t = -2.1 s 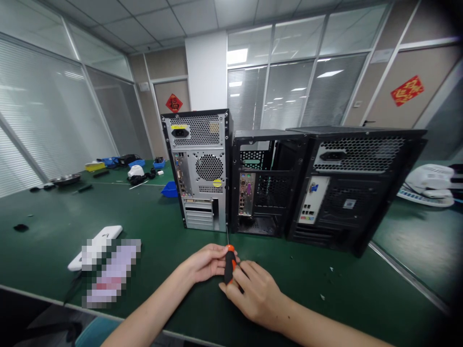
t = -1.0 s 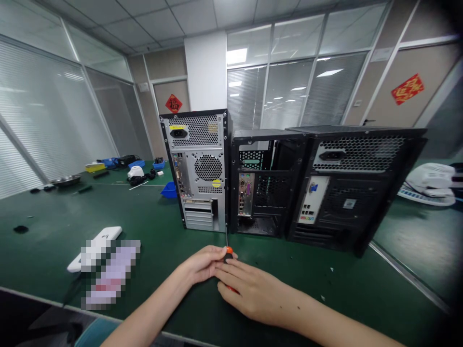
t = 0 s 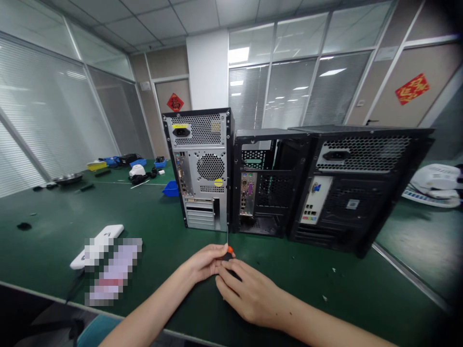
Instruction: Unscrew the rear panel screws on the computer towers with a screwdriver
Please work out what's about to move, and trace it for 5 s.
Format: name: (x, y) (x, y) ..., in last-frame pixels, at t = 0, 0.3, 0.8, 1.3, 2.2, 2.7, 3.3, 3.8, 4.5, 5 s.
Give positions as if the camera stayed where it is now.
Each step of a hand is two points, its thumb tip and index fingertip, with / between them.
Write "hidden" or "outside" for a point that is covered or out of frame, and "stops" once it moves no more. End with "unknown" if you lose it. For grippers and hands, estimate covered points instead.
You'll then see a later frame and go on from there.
left hand: (229, 245)/(233, 255) (229, 244)/(232, 255) (230, 243)/(231, 256) (229, 240)/(234, 252) (230, 254)/(235, 251) (230, 251)/(230, 251) (230, 250)/(224, 249) (231, 248)/(225, 247) (229, 240)/(231, 253) (227, 244)/(235, 255)
right hand: (225, 291)/(217, 279) (224, 294)/(216, 276) (224, 291)/(217, 276) (225, 288)/(217, 273) (223, 293)/(214, 280) (220, 305)/(210, 290) (220, 314)/(205, 293) (222, 309)/(211, 291) (226, 304)/(217, 293) (230, 299)/(221, 290)

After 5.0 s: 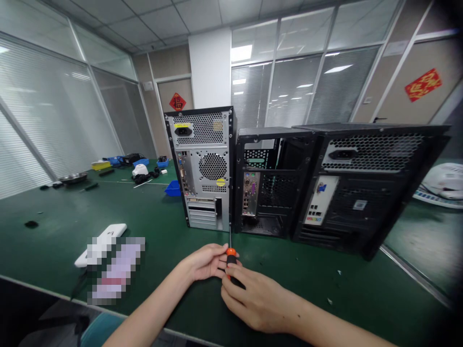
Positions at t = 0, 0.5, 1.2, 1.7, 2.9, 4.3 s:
left hand: (229, 244)/(238, 256) (233, 252)/(240, 260) (232, 250)/(240, 258) (233, 254)/(241, 259) (235, 253)/(238, 260) (236, 250)/(234, 260)
right hand: (233, 301)/(223, 291) (234, 305)/(224, 292) (230, 302)/(227, 291) (229, 302)/(231, 296) (222, 301)/(235, 295) (229, 313)/(225, 301)

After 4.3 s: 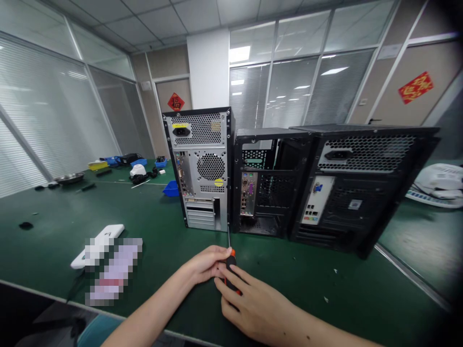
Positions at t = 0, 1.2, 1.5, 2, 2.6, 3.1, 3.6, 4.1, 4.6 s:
left hand: (233, 249)/(231, 259) (234, 248)/(229, 258) (234, 247)/(229, 257) (233, 246)/(229, 257) (230, 242)/(232, 256) (230, 241)/(238, 258) stops
right hand: (227, 312)/(223, 300) (226, 309)/(221, 297) (227, 307)/(221, 295) (227, 305)/(222, 296) (227, 303)/(224, 295) (229, 299)/(226, 295) (231, 294)/(231, 294) stops

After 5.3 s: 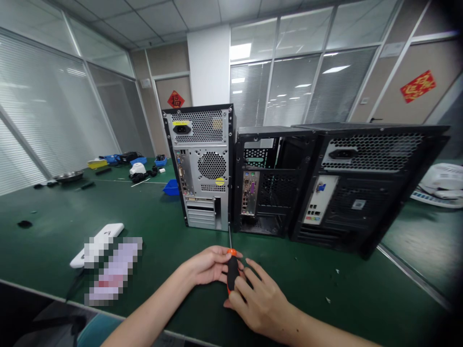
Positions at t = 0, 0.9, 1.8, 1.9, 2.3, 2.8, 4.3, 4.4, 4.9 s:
left hand: (233, 256)/(242, 257) (234, 254)/(240, 256) (235, 253)/(239, 256) (236, 253)/(238, 255) (238, 253)/(237, 255) (239, 252)/(236, 254) (234, 244)/(236, 255) stops
right hand: (229, 297)/(236, 296) (226, 319)/(220, 304) (228, 311)/(222, 297) (228, 312)/(221, 297) (228, 309)/(219, 294) (229, 306)/(221, 293) (228, 303)/(223, 294) (228, 302)/(224, 293) (230, 298)/(229, 294)

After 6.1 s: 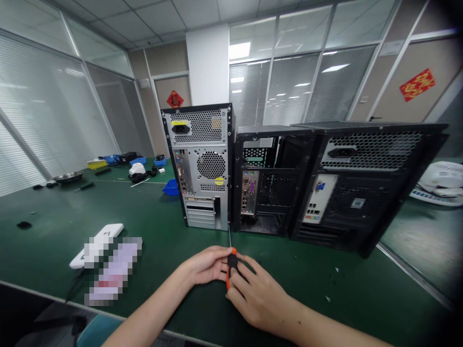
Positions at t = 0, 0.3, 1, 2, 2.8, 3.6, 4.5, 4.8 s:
right hand: (233, 290)/(233, 292) (230, 291)/(232, 291) (230, 288)/(233, 290) (228, 299)/(226, 289) (231, 316)/(222, 300) (229, 309)/(216, 292) (228, 306)/(217, 289) (229, 305)/(217, 286)

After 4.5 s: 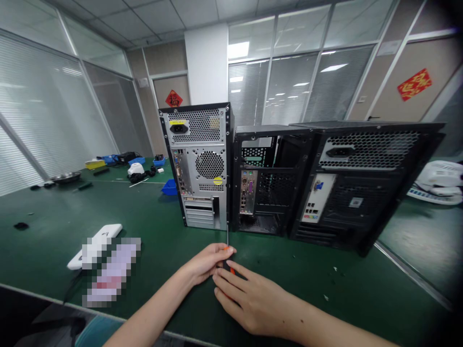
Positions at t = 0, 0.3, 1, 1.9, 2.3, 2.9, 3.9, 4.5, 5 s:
right hand: (227, 307)/(216, 290) (227, 306)/(216, 287) (229, 303)/(218, 286) (230, 300)/(221, 285) (231, 300)/(222, 286) (232, 297)/(227, 290) (232, 293)/(234, 292) (229, 292)/(235, 291) (229, 289)/(236, 290)

